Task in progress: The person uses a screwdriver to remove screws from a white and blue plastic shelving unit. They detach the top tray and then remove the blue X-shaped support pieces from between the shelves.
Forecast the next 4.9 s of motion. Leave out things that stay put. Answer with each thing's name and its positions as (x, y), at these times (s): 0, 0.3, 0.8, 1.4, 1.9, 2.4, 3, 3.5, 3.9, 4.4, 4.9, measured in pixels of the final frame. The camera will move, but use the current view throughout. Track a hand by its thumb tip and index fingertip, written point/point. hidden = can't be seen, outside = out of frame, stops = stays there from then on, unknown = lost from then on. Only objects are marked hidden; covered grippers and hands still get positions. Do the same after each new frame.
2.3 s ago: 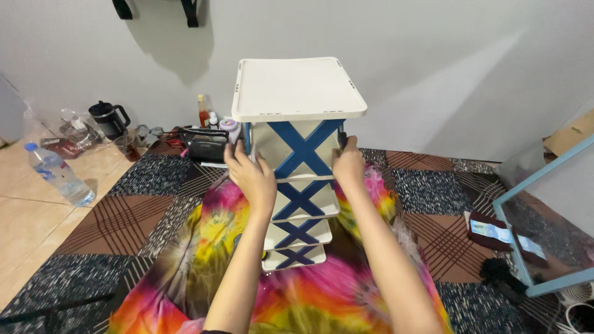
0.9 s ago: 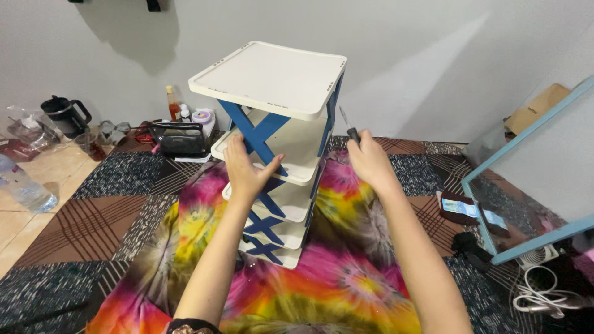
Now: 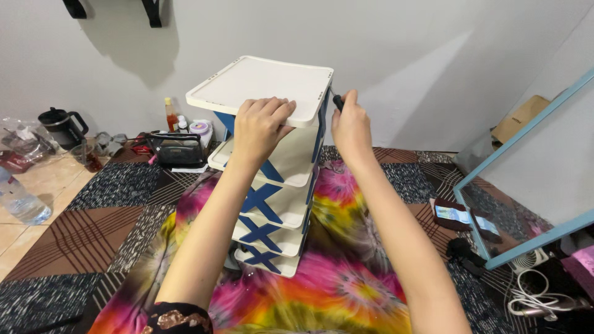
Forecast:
black-handled screwdriver: (337, 100) (327, 106) (339, 101) (332, 96) (324, 102) (324, 105) (338, 97) (328, 100) (327, 104) (334, 98) (331, 101)
right hand: (338, 110)/(346, 100) (321, 119)/(334, 109) (338, 111)/(347, 104) (331, 104)/(339, 96) (318, 113)/(328, 108) (319, 117)/(328, 108) (340, 107)/(348, 99) (325, 112)/(332, 104) (324, 118)/(330, 110) (335, 109)/(341, 102) (329, 114)/(336, 104)

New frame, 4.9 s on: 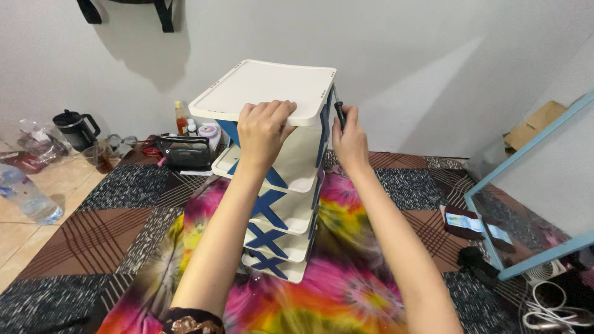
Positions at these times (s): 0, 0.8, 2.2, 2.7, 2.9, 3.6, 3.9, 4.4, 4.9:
white plastic tray: (266, 90) (272, 90) (269, 52) (288, 50) (307, 49) (410, 93) (421, 93) (439, 108) (391, 176)
black-handled screwdriver: (339, 107) (341, 116) (389, 57) (374, 71) (403, 65) (497, 130) (498, 139) (508, 150) (445, 200)
left hand: (297, 125)/(292, 107) (300, 127)/(295, 108) (161, 52)/(178, 28) (217, 86)/(226, 74) (243, 86)/(238, 74) (378, 126)/(373, 100) (382, 124)/(373, 93) (374, 146)/(373, 116) (346, 195)/(346, 180)
right hand: (337, 119)/(344, 110) (339, 129)/(348, 116) (356, 67)/(370, 60) (337, 91)/(359, 83) (362, 83)/(384, 76) (460, 141)/(483, 139) (463, 149)/(483, 148) (473, 156)/(492, 159) (423, 204)/(435, 205)

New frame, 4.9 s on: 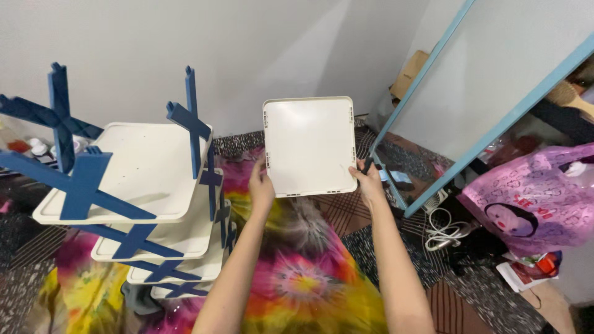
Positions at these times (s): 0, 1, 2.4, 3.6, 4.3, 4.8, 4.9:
white and blue plastic shelving unit: (144, 209) (144, 209) (144, 209) (176, 161) (155, 171) stops
white plastic tray: (310, 147) (301, 210) (276, 230) stops
black-handled screwdriver: (368, 161) (339, 212) (286, 155) (248, 113) (265, 124) (245, 137) (245, 136)
left hand: (266, 175)/(264, 158) (272, 229)/(267, 217) (185, 192)/(192, 206) (113, 153)/(112, 155) (144, 149)/(159, 150) (177, 151)/(155, 149) (181, 151)/(154, 148)
right hand: (349, 169)/(360, 168) (328, 215)/(334, 206) (270, 162)/(276, 151) (231, 125)/(239, 122) (261, 125)/(270, 127) (243, 142)/(243, 130) (242, 141)/(243, 130)

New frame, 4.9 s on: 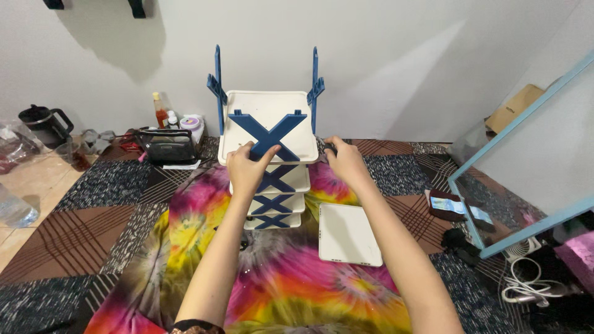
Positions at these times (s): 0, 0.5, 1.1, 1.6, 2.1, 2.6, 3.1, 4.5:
white and blue plastic shelving unit: (270, 160) (268, 161) (268, 160) (266, 168) (266, 184) (267, 187) (266, 185) (262, 184)
black-handled screwdriver: (329, 146) (321, 149) (327, 141) (316, 163) (316, 171) (330, 173) (336, 160) (332, 154)
left hand: (278, 150)/(254, 145) (277, 151)/(258, 156) (274, 148)/(255, 148) (237, 134)/(238, 145) (191, 133)/(188, 129) (269, 173)/(273, 157) (262, 167)/(263, 151) (283, 159)/(272, 162)
right hand: (326, 150)/(327, 141) (319, 152)/(322, 145) (322, 144)/(327, 138) (306, 167)/(310, 164) (313, 175)/(317, 167) (328, 178)/(335, 170) (333, 165)/(337, 155) (328, 158)/(334, 150)

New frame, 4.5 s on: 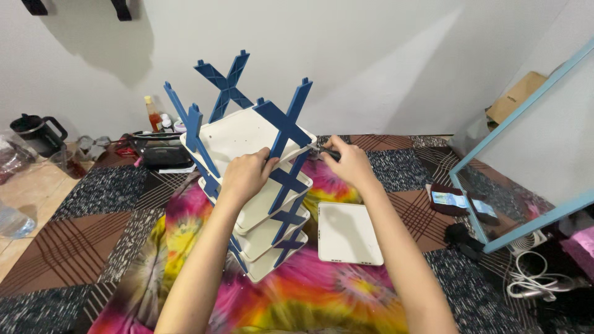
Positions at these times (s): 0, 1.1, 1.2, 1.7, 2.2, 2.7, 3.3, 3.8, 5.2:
black-handled screwdriver: (327, 151) (327, 151) (327, 155) (314, 160) (317, 159) (323, 130) (327, 137) (319, 150) (311, 149)
left hand: (276, 159)/(265, 162) (284, 148)/(269, 145) (290, 131)/(274, 140) (285, 121)/(279, 142) (286, 122)/(277, 133) (266, 139)/(258, 145) (256, 117)/(250, 129) stops
right hand: (323, 155)/(329, 147) (323, 156)/(329, 148) (323, 158)/(329, 151) (311, 164)/(317, 161) (312, 160)/(317, 157) (311, 140)/(318, 134) (320, 141)/(326, 130) (318, 155)/(318, 144) (310, 153)/(307, 142)

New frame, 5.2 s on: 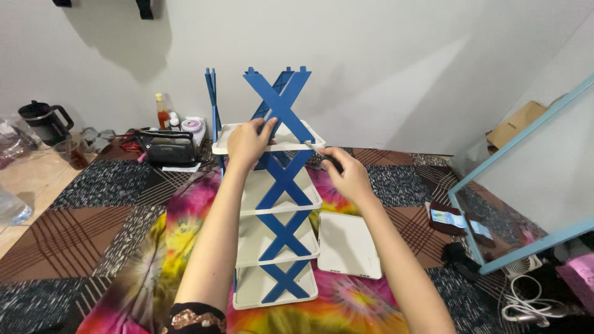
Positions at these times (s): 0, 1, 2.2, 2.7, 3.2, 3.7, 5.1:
black-handled screwdriver: (327, 159) (325, 172) (313, 166) (310, 181) (294, 160) (300, 161) (340, 196)
left hand: (276, 119)/(270, 133) (277, 119)/(271, 134) (286, 127)/(277, 139) (274, 128)/(272, 137) (252, 148)/(248, 149) (260, 152)/(257, 154) (278, 151)/(270, 150)
right hand: (325, 162)/(323, 151) (321, 178)/(324, 165) (310, 175)/(313, 162) (307, 183)/(311, 170) (288, 165)/(278, 153) (294, 167)/(287, 158) (331, 193)/(333, 190)

